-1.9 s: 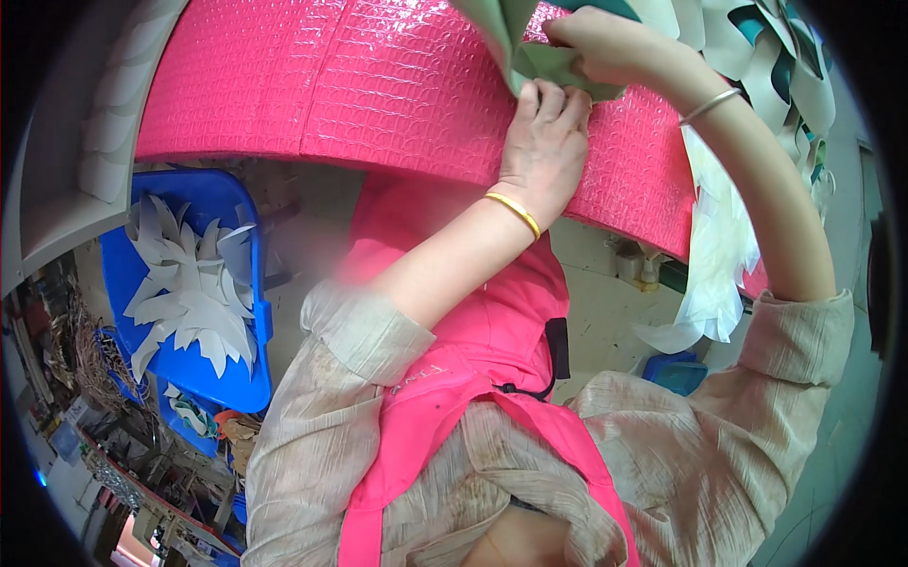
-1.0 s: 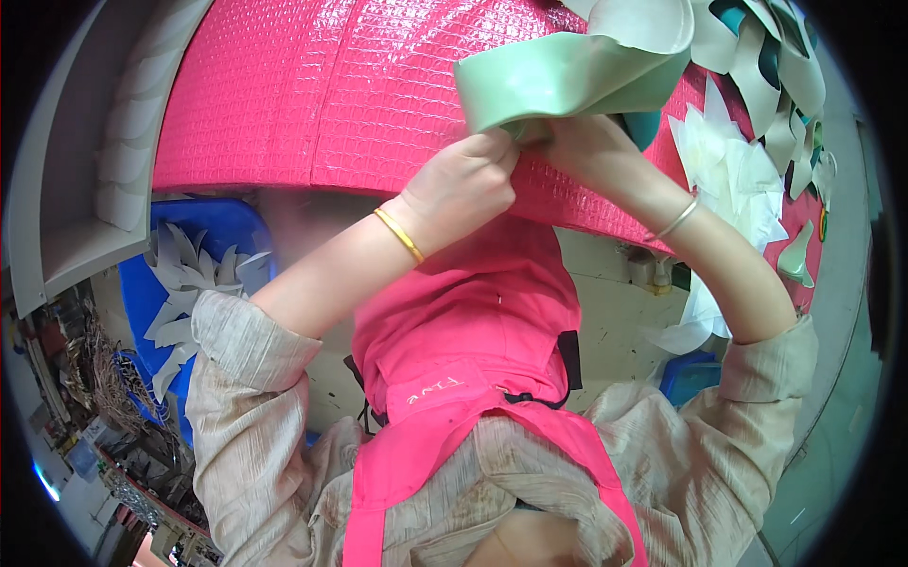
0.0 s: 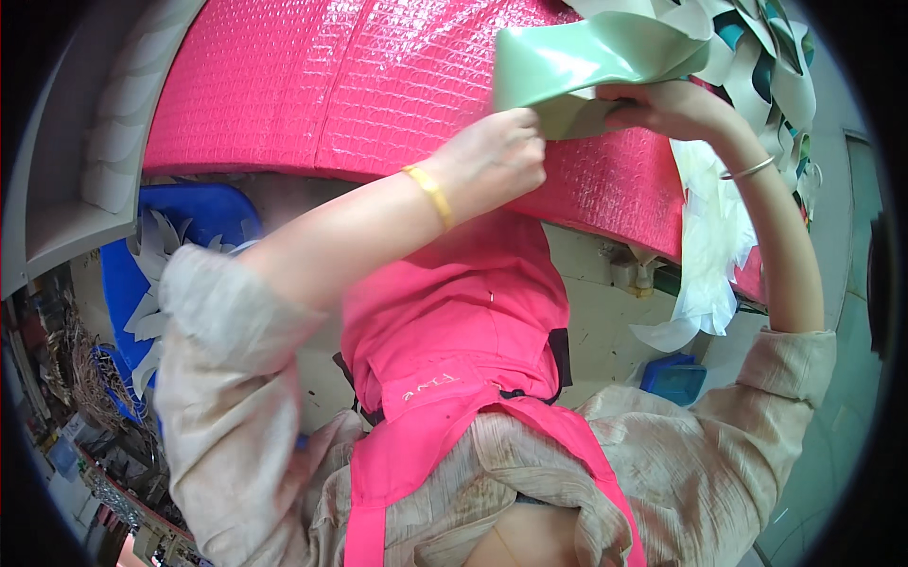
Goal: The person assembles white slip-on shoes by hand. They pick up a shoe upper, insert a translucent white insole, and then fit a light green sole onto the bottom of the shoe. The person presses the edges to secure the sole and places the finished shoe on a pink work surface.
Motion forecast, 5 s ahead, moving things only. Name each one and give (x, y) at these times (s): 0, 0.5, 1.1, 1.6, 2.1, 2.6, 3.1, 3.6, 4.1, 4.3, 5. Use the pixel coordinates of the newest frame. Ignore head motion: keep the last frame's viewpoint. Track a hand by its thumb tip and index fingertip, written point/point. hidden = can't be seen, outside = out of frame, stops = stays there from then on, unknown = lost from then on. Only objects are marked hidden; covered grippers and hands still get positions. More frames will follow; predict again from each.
light green shoe upper: (596, 60) (518, 71) (501, 68) (526, 67) (544, 65) (543, 62) (540, 59) (574, 74) (547, 61) (549, 44) (519, 31)
left hand: (497, 171)/(494, 166) (454, 194)/(462, 165) (484, 193)/(488, 145) (502, 190)/(512, 143) (542, 180)/(539, 132) (558, 171)/(552, 127) (572, 157)/(568, 116) (540, 168)/(537, 136) (450, 155)/(450, 133) (445, 137)/(446, 113) (452, 144)/(451, 130)
right hand: (615, 129)/(599, 106) (496, 126)/(491, 107) (502, 120)/(496, 98) (532, 116)/(521, 96) (549, 109)/(526, 85) (565, 89)/(543, 67) (569, 79)/(554, 63) (558, 159)/(538, 108) (497, 162)/(487, 102) (503, 145)/(490, 99) (525, 134)/(511, 106)

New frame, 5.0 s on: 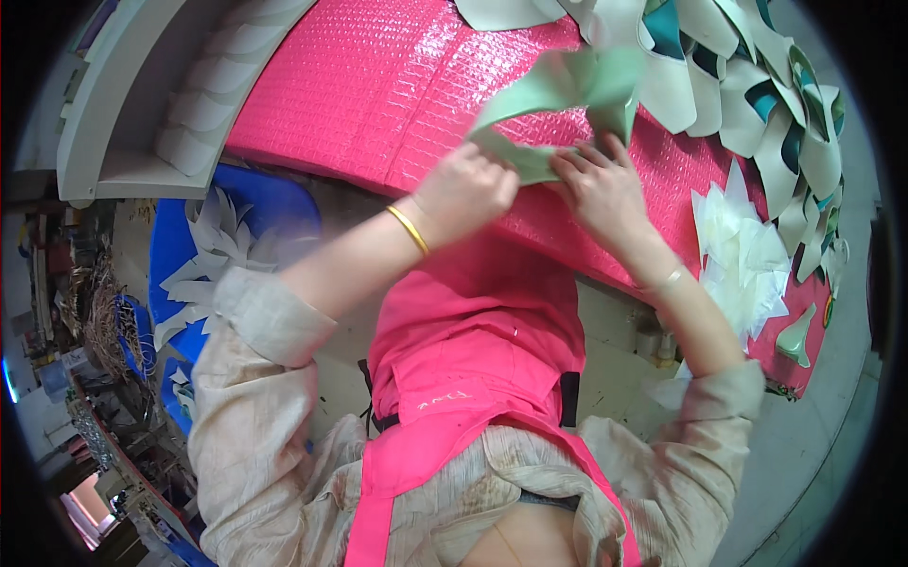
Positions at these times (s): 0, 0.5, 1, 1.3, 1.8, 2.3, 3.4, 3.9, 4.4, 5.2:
light green shoe upper: (565, 96) (570, 131) (592, 116) (587, 101) (418, 128) (491, 142) (564, 170) (535, 182) (553, 182) (545, 185)
left hand: (498, 189)/(499, 177) (561, 234)/(573, 194) (603, 271)/(614, 219) (628, 251)/(623, 226) (401, 274)/(413, 267) (439, 62)/(419, 83) (518, 165)/(520, 142) (504, 268)/(478, 273) (515, 242)/(514, 199) (520, 208)/(517, 170)
right hand: (561, 188)/(552, 163) (643, 253)/(636, 228) (638, 257)/(631, 222) (642, 256)/(635, 238) (473, 152)/(466, 110) (537, 165)/(528, 153) (597, 184)/(593, 166) (580, 117)/(582, 113) (519, 164)/(507, 143) (526, 151)/(520, 131)

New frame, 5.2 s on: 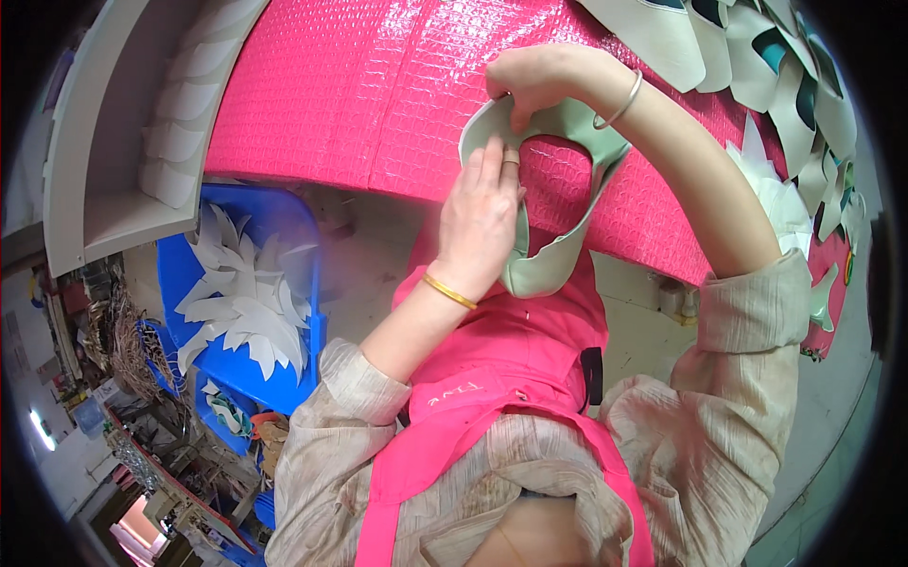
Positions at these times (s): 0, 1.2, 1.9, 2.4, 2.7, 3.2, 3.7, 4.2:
light green shoe upper: (546, 163) (561, 133) (596, 190) (602, 187) (610, 179) (637, 185) (595, 186) (582, 195)
left hand: (521, 192)/(513, 151) (560, 287)/(577, 242) (563, 203)/(567, 164) (589, 177)/(592, 149) (593, 170)/(597, 146) (613, 105)/(616, 98) (644, 134)/(643, 129) (603, 132)/(596, 112)
right hand: (521, 126)/(512, 105) (579, 126)/(569, 106) (579, 134)/(571, 109) (609, 124)/(598, 100) (633, 131)/(621, 113) (643, 145)/(629, 123) (625, 208)/(615, 187) (608, 147)/(605, 127)

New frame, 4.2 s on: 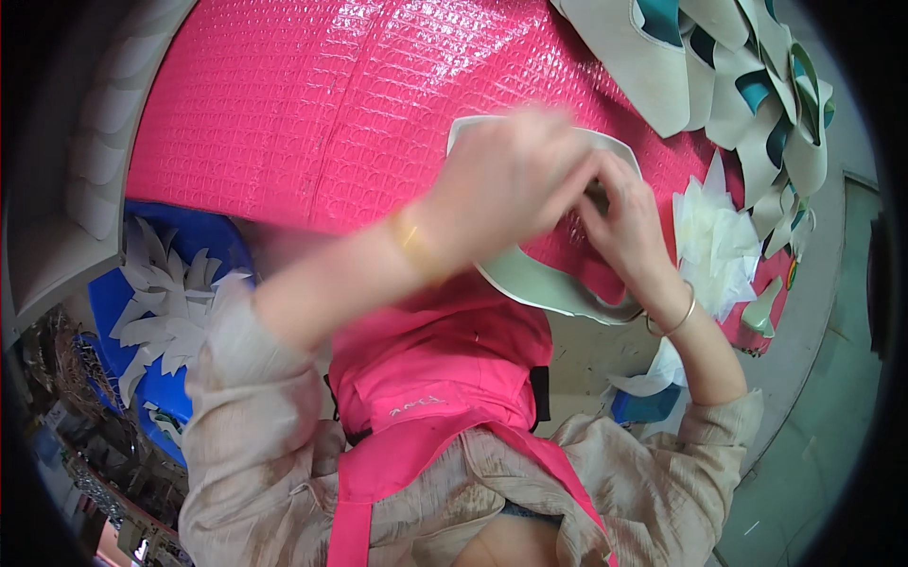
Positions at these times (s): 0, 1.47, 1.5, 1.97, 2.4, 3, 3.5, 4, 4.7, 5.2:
light green shoe upper: (546, 241) (570, 202) (571, 201) (566, 206) (582, 234) (570, 226) (535, 198) (579, 222) (516, 157) (496, 178)
left hand: (578, 177)/(574, 153) (557, 210)/(567, 175) (558, 211)/(570, 175) (561, 219)/(578, 185) (566, 225)/(585, 202) (553, 226)/(581, 200) (516, 162)/(535, 123) (481, 192)/(493, 126) (473, 54)/(495, 94) (508, 48)/(486, 100)
right hand: (577, 188)/(578, 167) (588, 171)/(597, 142) (590, 172)/(599, 141) (598, 182)/(607, 140) (618, 257)/(633, 196) (596, 305)/(578, 264) (541, 208)/(550, 136) (575, 326)/(582, 259) (509, 180)/(529, 211) (494, 293)/(509, 304)

